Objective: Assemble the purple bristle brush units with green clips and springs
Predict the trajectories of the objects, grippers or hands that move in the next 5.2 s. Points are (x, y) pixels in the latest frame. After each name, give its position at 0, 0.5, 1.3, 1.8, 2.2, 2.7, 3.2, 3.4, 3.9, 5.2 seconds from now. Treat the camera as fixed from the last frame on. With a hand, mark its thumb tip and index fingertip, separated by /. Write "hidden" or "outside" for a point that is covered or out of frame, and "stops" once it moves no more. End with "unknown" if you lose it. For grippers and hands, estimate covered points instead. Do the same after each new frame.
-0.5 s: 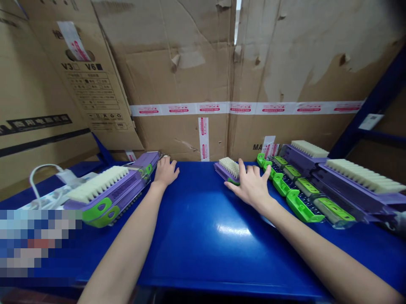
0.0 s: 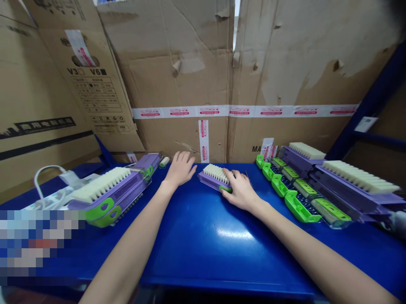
purple brush with white bristles: (215, 177) (220, 179) (203, 175) (204, 174) stops
green end clip: (226, 189) (225, 190) (231, 176) (229, 178) (229, 180) (228, 177) (226, 177) (226, 176) (226, 177) (229, 173)
left hand: (195, 166)/(194, 160) (222, 180)/(220, 169) (203, 168)/(197, 168) (206, 168)/(199, 168) (205, 169)/(199, 167) (206, 169)/(200, 166) (206, 168)/(200, 167) (206, 168)/(200, 165) (206, 168)/(202, 162) (210, 168)/(203, 165)
right hand: (223, 189)/(223, 169) (223, 190)/(220, 168) (226, 180)/(229, 166) (224, 182)/(225, 179) (223, 184)/(225, 170) (221, 183)/(222, 178) (222, 184)/(223, 177) (223, 184)/(224, 180) (223, 185)/(224, 180) (225, 185)/(228, 175)

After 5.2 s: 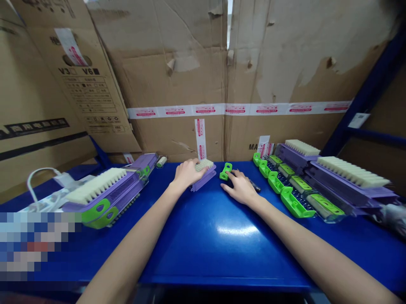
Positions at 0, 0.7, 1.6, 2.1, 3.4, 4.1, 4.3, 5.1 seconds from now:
purple brush with white bristles: (204, 173) (206, 173) (206, 166) (188, 147) (203, 156) (191, 159) (201, 167) (200, 163)
flat green slotted plate: hidden hidden (200, 179) (202, 175) (205, 198) (219, 186) (221, 185) (216, 170)
metal coil spring: hidden hidden hidden hidden hidden (224, 157) (226, 156) (236, 159)
left hand: (207, 167)/(200, 164) (216, 172)/(205, 163) (210, 168)/(199, 161) (201, 156)/(187, 148) (213, 157)/(210, 157) (194, 168)/(180, 156) (199, 175)/(191, 156) (218, 177)/(217, 160)
right hand: (222, 184)/(225, 173) (222, 184)/(225, 173) (222, 185)/(225, 173) (222, 184)/(226, 171) (208, 201)/(204, 184) (216, 186)/(216, 174) (218, 184)/(217, 171) (220, 182)/(224, 159)

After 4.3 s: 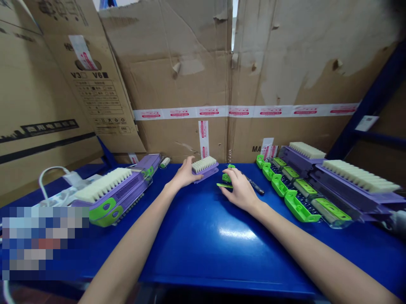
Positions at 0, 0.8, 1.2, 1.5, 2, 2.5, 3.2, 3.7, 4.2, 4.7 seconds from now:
flat green slotted plate: (224, 186) (219, 171) (216, 171) (214, 171) (212, 161) (209, 164) (211, 167) (209, 170) (206, 175) (205, 171)
metal coil spring: (230, 157) (240, 160) (241, 163) (238, 162) (236, 164) (217, 181) stops
left hand: (203, 176)/(195, 157) (221, 179)/(221, 162) (216, 176)/(219, 162) (217, 173)/(220, 165) (219, 167)/(213, 163) (216, 172)/(211, 165) (217, 171)/(212, 166) (217, 169)/(213, 166) (215, 167)/(213, 166) (210, 163)/(208, 168)
right hand: (222, 185)/(221, 172) (223, 184)/(228, 160) (224, 183)/(225, 161) (226, 182)/(224, 164) (232, 175)/(226, 166) (236, 166)/(237, 160) (231, 172)/(231, 172) (224, 178)/(220, 179) (223, 181)/(221, 175) (229, 177)/(226, 170)

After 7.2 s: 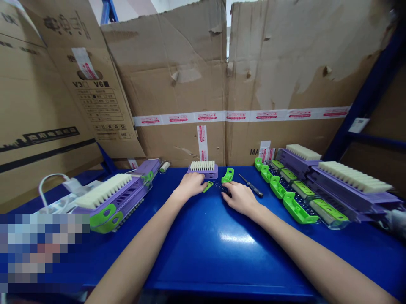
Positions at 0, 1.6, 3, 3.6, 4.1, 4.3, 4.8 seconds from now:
purple brush with white bristles: (203, 169) (204, 170) (206, 168) (206, 168) (206, 168) (206, 168) (215, 168)
purple brush unit with green end: (148, 168) (148, 168) (142, 166) (167, 158) (179, 170) stops
left hand: (207, 183)/(202, 184) (199, 172)/(192, 170) (157, 162)/(140, 150) (174, 156)/(157, 146) (185, 173)/(170, 163) (193, 173)/(177, 161) (206, 182)/(210, 165)

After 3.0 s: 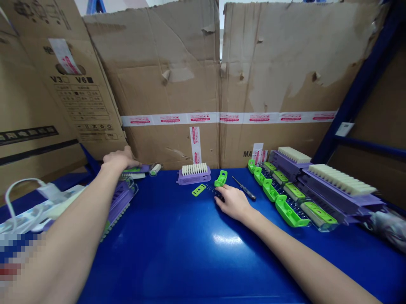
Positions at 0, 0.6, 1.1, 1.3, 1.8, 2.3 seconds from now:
purple brush with white bristles: (194, 174) (194, 174) (194, 174) (194, 174) (207, 173) (210, 156)
purple brush unit with green end: (130, 170) (156, 161) (170, 174) stops
left hand: (147, 165)/(129, 152) (164, 159)/(146, 148) (177, 176)/(160, 166) (185, 176)/(168, 164) (199, 185)/(203, 167) (212, 163)/(202, 146)

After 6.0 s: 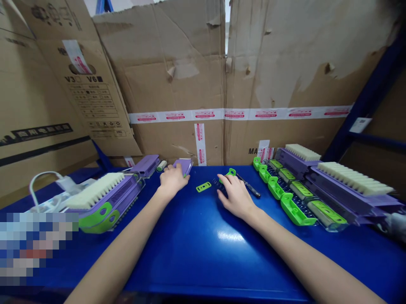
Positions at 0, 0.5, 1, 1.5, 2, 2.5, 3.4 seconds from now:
purple brush unit with green end: (181, 170) (191, 170) (191, 169) (195, 169) (201, 168) stops
left hand: (189, 175)/(178, 167) (195, 177)/(189, 166) (193, 173)/(180, 162) (195, 174)/(182, 160) (204, 177)/(198, 162) (216, 196)/(217, 194) (192, 167)/(191, 169)
right hand: (220, 190)/(217, 176) (219, 191)/(217, 178) (220, 191)/(217, 179) (220, 191)/(216, 179) (226, 183)/(221, 176) stops

